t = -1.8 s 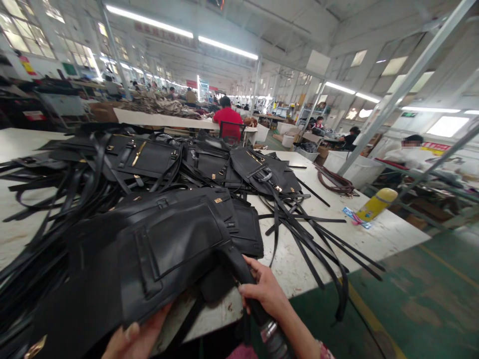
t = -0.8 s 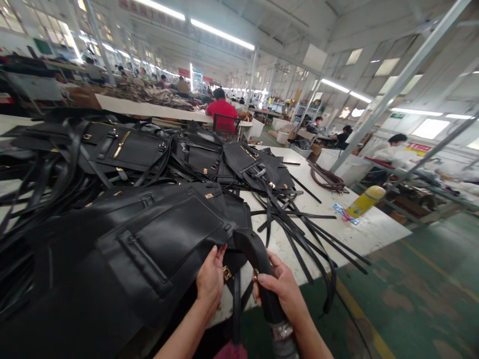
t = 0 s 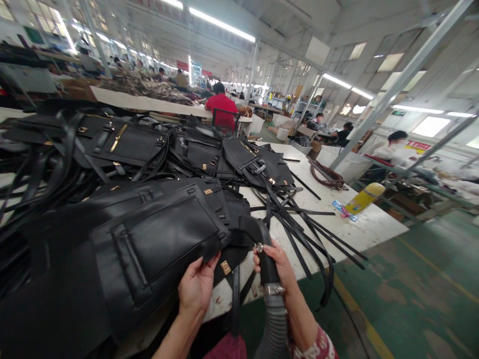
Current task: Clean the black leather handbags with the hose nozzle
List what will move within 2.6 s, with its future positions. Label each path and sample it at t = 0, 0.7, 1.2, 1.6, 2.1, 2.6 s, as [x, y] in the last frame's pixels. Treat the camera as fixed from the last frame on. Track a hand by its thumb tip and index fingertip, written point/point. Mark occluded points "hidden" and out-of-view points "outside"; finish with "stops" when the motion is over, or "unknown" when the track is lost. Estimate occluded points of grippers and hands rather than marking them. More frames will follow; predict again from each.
black hose nozzle: [265, 255] [261, 283] [260, 272] [241, 240] [230, 273] [228, 280]
black leather handbag with gold zipper: [114, 261] [112, 265] [110, 271] [113, 283] [95, 323] [96, 324]
left hand: [203, 259]/[202, 246] [201, 266]/[204, 251] [199, 273]/[202, 257] [196, 290]/[197, 271] [207, 284]/[203, 277] [211, 293]/[207, 291]
right hand: [262, 248]/[261, 245] [258, 297]/[252, 259] [256, 279]/[254, 248] [229, 245]/[239, 218] [218, 272]/[225, 239] [214, 278]/[223, 244]

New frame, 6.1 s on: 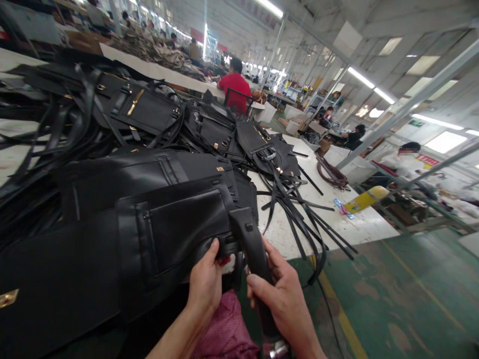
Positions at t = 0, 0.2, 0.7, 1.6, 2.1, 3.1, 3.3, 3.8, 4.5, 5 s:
black hose nozzle: [258, 269] [268, 270] [271, 281] [258, 291] [276, 292] [261, 317] [261, 321] [275, 298] [268, 308] [278, 305]
black leather handbag with gold zipper: [127, 257] [126, 258] [130, 259] [127, 261] [120, 268] [118, 284] [121, 284] [118, 284] [126, 282] [126, 276]
left hand: [219, 241]/[220, 242] [224, 240]/[223, 242] [234, 244]/[229, 246] [221, 242]/[226, 240] [218, 248]/[219, 249] [217, 264]/[219, 277] [216, 273]/[218, 273] [219, 272]/[219, 271] [226, 275]/[224, 268] [232, 273]/[232, 270]
right hand: [251, 282]/[256, 239] [260, 279]/[265, 240] [264, 296]/[266, 251] [256, 316]/[251, 259] [281, 332]/[269, 270] outside/[252, 288] outside/[248, 290] [271, 324]/[270, 272] [266, 318]/[260, 275] [272, 310]/[273, 272]

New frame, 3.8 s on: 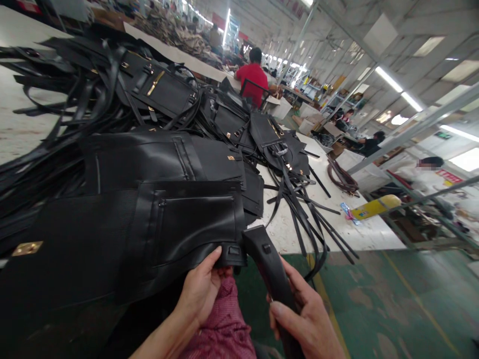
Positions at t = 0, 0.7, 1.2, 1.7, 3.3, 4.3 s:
black hose nozzle: [277, 281] [269, 289] [278, 290] [279, 297] [267, 267] [246, 217]
black leather handbag with gold zipper: [135, 245] [140, 247] [141, 241] [144, 240] [144, 242] [135, 253]
left hand: [224, 252]/[224, 250] [229, 256]/[228, 250] [235, 256]/[235, 253] [239, 265]/[236, 264] [237, 268]/[234, 275] [186, 276]/[190, 272]
right hand: [272, 302]/[273, 258] [266, 296]/[263, 260] [272, 292]/[275, 260] [272, 304]/[277, 268] [259, 273]/[260, 241] [239, 213]/[240, 200]

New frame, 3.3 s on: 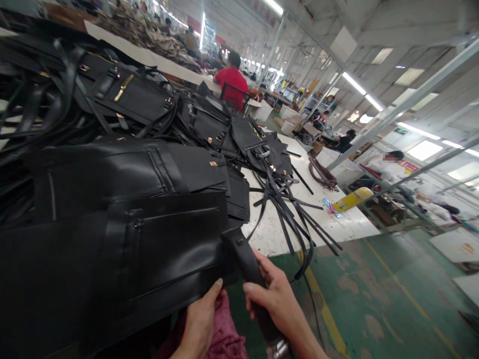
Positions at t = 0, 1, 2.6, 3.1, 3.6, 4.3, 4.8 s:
black hose nozzle: [252, 277] [229, 226] [179, 270] [128, 215] [261, 233] [266, 247] [218, 218]
black leather handbag with gold zipper: [112, 269] [101, 285] [101, 279] [84, 295] hidden [149, 193] [134, 195]
left hand: [223, 281]/[221, 289] [166, 301]/[172, 294] [55, 314]/[44, 293] [46, 328]/[40, 306] unknown
right hand: [244, 286]/[245, 249] [221, 223]/[222, 208] [168, 290]/[168, 243] [106, 221]/[127, 186] [255, 235]/[260, 205] [262, 258]/[267, 232] [212, 219]/[211, 198]

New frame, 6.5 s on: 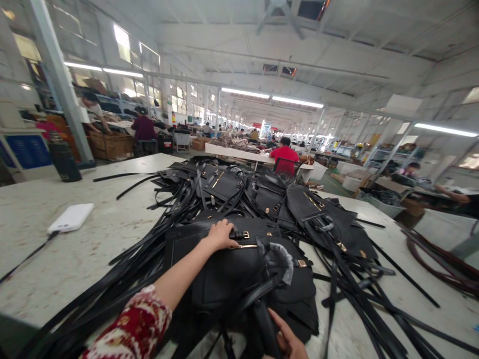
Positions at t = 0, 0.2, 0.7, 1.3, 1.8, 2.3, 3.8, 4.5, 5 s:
black hose nozzle: [266, 327] [267, 332] [302, 327] [235, 308] [254, 282] outside [317, 202] [315, 329] [305, 335]
black leather handbag with gold zipper: [221, 267] [221, 271] [223, 280] [224, 297] [220, 305] [232, 270] hidden [277, 207] [277, 207]
black leather handbag with gold clasp: hidden hidden hidden hidden hidden hidden hidden [225, 267] [223, 281]
left hand: [238, 246]/[235, 230] [232, 243]/[231, 235] [206, 247]/[203, 247] [209, 257]/[206, 256] [207, 293]/[205, 282] [219, 270]/[217, 271] unknown
right hand: [264, 353]/[265, 308] outside/[266, 312] [297, 341]/[311, 314] [226, 321]/[228, 280] [246, 285]/[254, 256] outside/[255, 336] [312, 198]/[319, 189] [308, 332]/[308, 294] outside/[301, 305]

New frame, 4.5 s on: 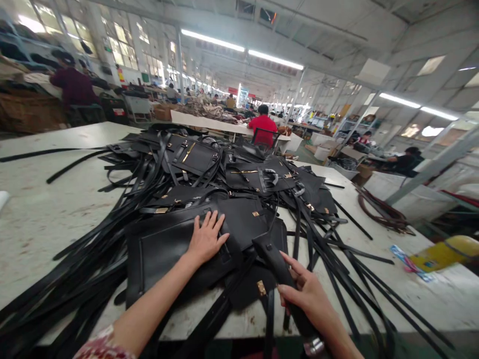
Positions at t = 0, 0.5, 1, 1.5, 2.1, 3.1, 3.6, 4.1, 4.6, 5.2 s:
black hose nozzle: [285, 282] [276, 290] [292, 288] [307, 305] [271, 246] [271, 243] [229, 279] [206, 257] [203, 274] [191, 269]
black leather handbag with gold clasp: [198, 244] [199, 257] [205, 254] [216, 280] [211, 282] [217, 282] [216, 290] stops
left hand: [226, 234]/[224, 217] [240, 298]/[244, 262] [239, 220]/[232, 211] [250, 265]/[257, 254] [254, 301]/[264, 280] [254, 300]/[266, 281] [176, 233]/[180, 237] [173, 239]/[179, 242] [173, 242]/[181, 242] [176, 246]/[179, 236]
right hand: [279, 287]/[280, 254] [272, 313]/[274, 265] [288, 310]/[297, 269] [299, 310]/[303, 275] [265, 245]/[268, 225] [264, 243]/[267, 227] [217, 296]/[222, 248] [193, 268]/[203, 234] [193, 279]/[196, 247] [178, 284]/[191, 241]

